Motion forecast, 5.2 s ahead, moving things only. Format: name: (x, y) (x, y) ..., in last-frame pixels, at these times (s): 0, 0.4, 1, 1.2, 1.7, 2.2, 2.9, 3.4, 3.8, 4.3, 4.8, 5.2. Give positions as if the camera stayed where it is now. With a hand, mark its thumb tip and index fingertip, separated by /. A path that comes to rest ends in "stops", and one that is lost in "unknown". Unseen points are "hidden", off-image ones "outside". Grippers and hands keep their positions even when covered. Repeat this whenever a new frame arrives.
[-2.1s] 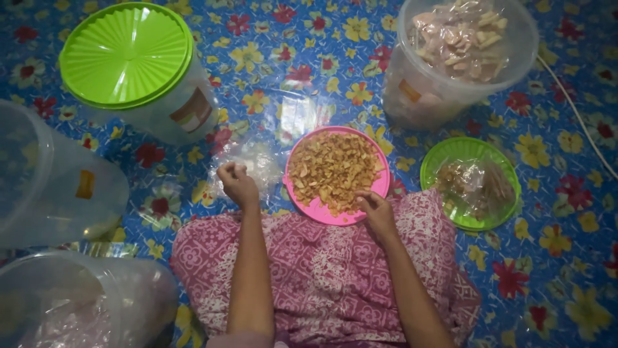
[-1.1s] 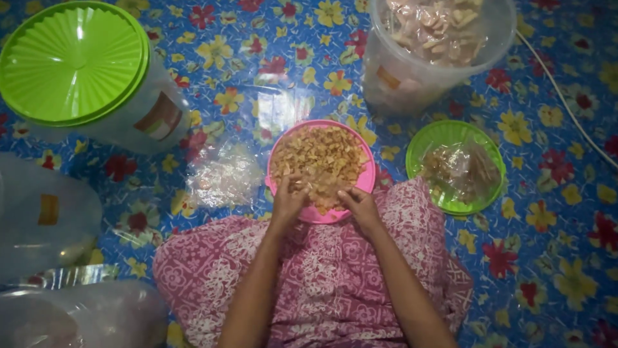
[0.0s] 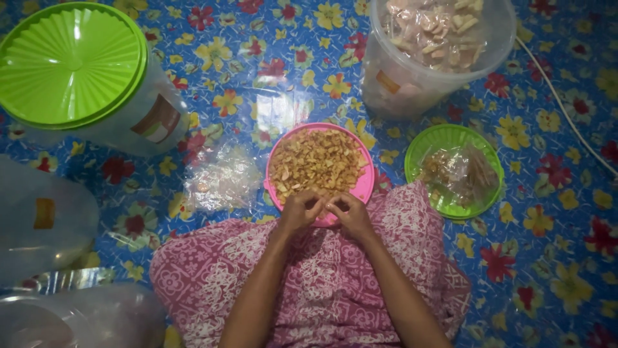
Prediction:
small clear plastic bag: (323, 204) (324, 204) (323, 208) (323, 204) (327, 204) (328, 202) (316, 190) (315, 190) (315, 192) (316, 192) (322, 197) (328, 201)
left hand: (327, 203)/(326, 202) (323, 204)/(316, 207) (313, 205)/(316, 199) (309, 199)/(312, 193) (333, 214)/(332, 195) (330, 203)/(330, 188) (317, 192)/(316, 184) (318, 192)/(317, 184) (317, 193)/(317, 185) (317, 193)/(317, 184) (317, 194)/(316, 186) (322, 201)/(320, 190)
right hand: (325, 205)/(328, 204) (331, 209)/(329, 207) (337, 215)/(329, 209) (342, 211)/(334, 204) (339, 200)/(332, 194) (339, 206)/(330, 200) (342, 174)/(345, 159) (337, 174)/(338, 161) (341, 176)/(343, 167) (341, 176)/(344, 168) (340, 188)/(343, 179) (339, 197)/(339, 190)

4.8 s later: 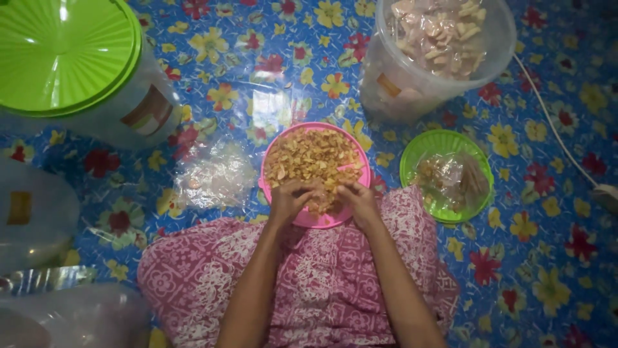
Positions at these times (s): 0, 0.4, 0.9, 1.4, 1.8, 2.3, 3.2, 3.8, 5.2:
left hand: (315, 194)/(314, 186) (320, 202)/(318, 191) (326, 212)/(324, 190) (324, 208)/(322, 184) (322, 206)/(322, 184) (326, 210)/(325, 182) (317, 198)/(315, 193) (312, 195)/(311, 192) (311, 186)/(310, 176)
right hand: (338, 189)/(340, 180) (336, 198)/(336, 190) (332, 201)/(332, 190) (328, 198)/(332, 188) (326, 195)/(330, 186) (326, 197)/(329, 189) (328, 200)/(332, 184) (330, 200)/(330, 185) (332, 193)/(333, 191)

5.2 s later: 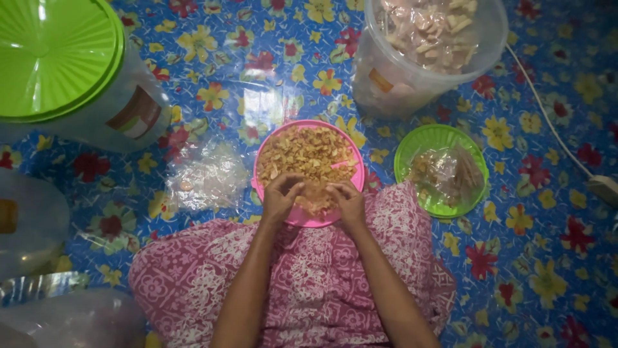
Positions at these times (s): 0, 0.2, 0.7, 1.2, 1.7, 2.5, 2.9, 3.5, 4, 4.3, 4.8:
small clear plastic bag: (315, 198) (318, 199) (319, 202) (318, 200) (317, 199) (316, 205) (318, 199) (323, 206) (400, 207) (507, 190) (489, 153)
left hand: (302, 184)/(301, 174) (306, 192)/(307, 182) (312, 197)/(310, 182) (312, 202)/(315, 187) (311, 194)/(308, 179) (315, 195)/(308, 194) (324, 205)/(316, 188) (314, 205)/(312, 200) (315, 207)/(315, 205) (319, 207)/(320, 208) (317, 201)/(318, 201)
right hand: (324, 191)/(325, 189) (329, 187)/(330, 184) (328, 192)/(329, 187) (326, 194)/(325, 190) (324, 185)/(325, 180) (318, 194)/(320, 193) (329, 189)/(328, 189) (338, 195)/(337, 194) (409, 217)/(407, 213) (527, 201)/(531, 195) (510, 161)/(514, 159)

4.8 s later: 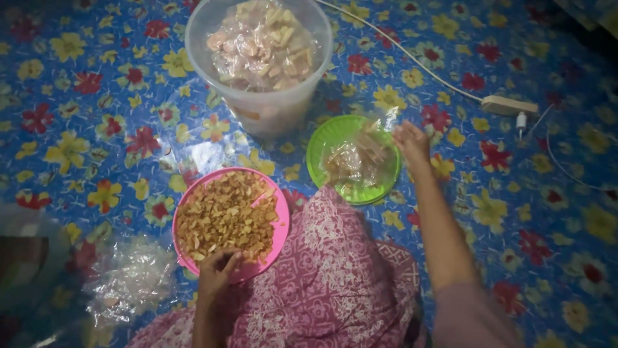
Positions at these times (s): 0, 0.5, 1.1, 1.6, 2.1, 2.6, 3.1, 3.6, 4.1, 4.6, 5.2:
small clear plastic bag: (380, 128) (368, 145) hidden hidden hidden hidden hidden hidden hidden hidden hidden
small clear plastic bag: hidden hidden hidden hidden hidden hidden (128, 266) (99, 282) (227, 255) (234, 246) (255, 226)
small clear plastic bag: hidden hidden hidden hidden hidden hidden hidden hidden hidden (199, 258) (116, 270)
left hand: (239, 254)/(241, 253) (236, 253)/(236, 252) (146, 291)/(141, 283) (138, 286)/(129, 279) (161, 276)/(139, 263) (164, 282)/(147, 259) (139, 275)/(139, 274) (112, 292)/(108, 286) (221, 260)/(210, 247) (225, 262)/(198, 242) (143, 271)/(114, 276)
right hand: (398, 128)/(404, 122) (389, 155)/(392, 147) (259, 236)/(256, 227) (263, 232)/(262, 223) (260, 233)/(258, 224) (257, 235)/(255, 226) (258, 235)/(257, 225) (259, 236)/(258, 227) (243, 255)/(239, 245) (250, 237)/(248, 234) (259, 227)/(257, 224)

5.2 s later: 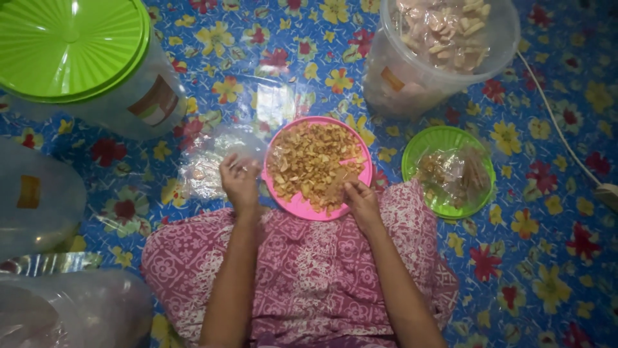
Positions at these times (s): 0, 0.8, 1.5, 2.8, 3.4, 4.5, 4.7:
small clear plastic bag: (343, 182) (323, 201) (319, 200) (322, 204) (321, 199) (285, 161) (278, 155)
small clear plastic bag: (242, 152) (222, 157) hidden hidden hidden hidden hidden
left hand: (256, 165)/(233, 156) (322, 217)/(322, 189) (310, 195)/(309, 192) (321, 204)/(313, 207) (308, 193)/(310, 185) (289, 168)/(282, 159) (280, 162)/(271, 151)
right hand: (347, 184)/(345, 182) (329, 205)/(329, 200) (327, 198)/(327, 195) (325, 207)/(317, 209) (342, 204)/(333, 196) (328, 185)/(323, 178) (314, 180)/(310, 170)

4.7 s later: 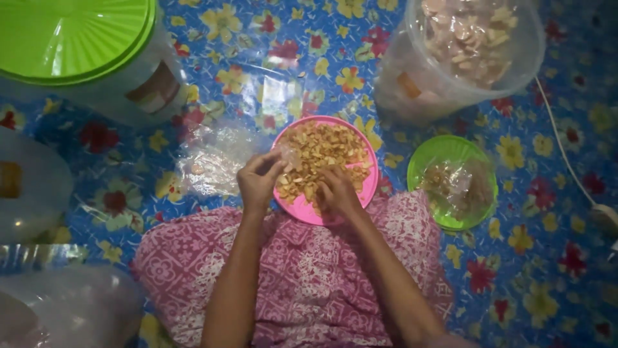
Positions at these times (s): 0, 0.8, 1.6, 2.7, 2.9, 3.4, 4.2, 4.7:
small clear plastic bag: (288, 158) (290, 160) (320, 191) (324, 197) stops
left hand: (290, 165)/(281, 153) (298, 165)/(292, 154) (312, 189)/(314, 178) (322, 202)/(324, 182) (322, 201)/(323, 183) (325, 200)/(326, 182) (324, 197)/(323, 169) (323, 196)/(322, 171)
right hand: (320, 183)/(316, 172) (306, 165)/(311, 169) (331, 188)/(328, 175) (331, 200)/(332, 185) (331, 200)/(331, 184) (328, 196)/(332, 179) (333, 193)/(333, 181) (328, 193)/(328, 181)

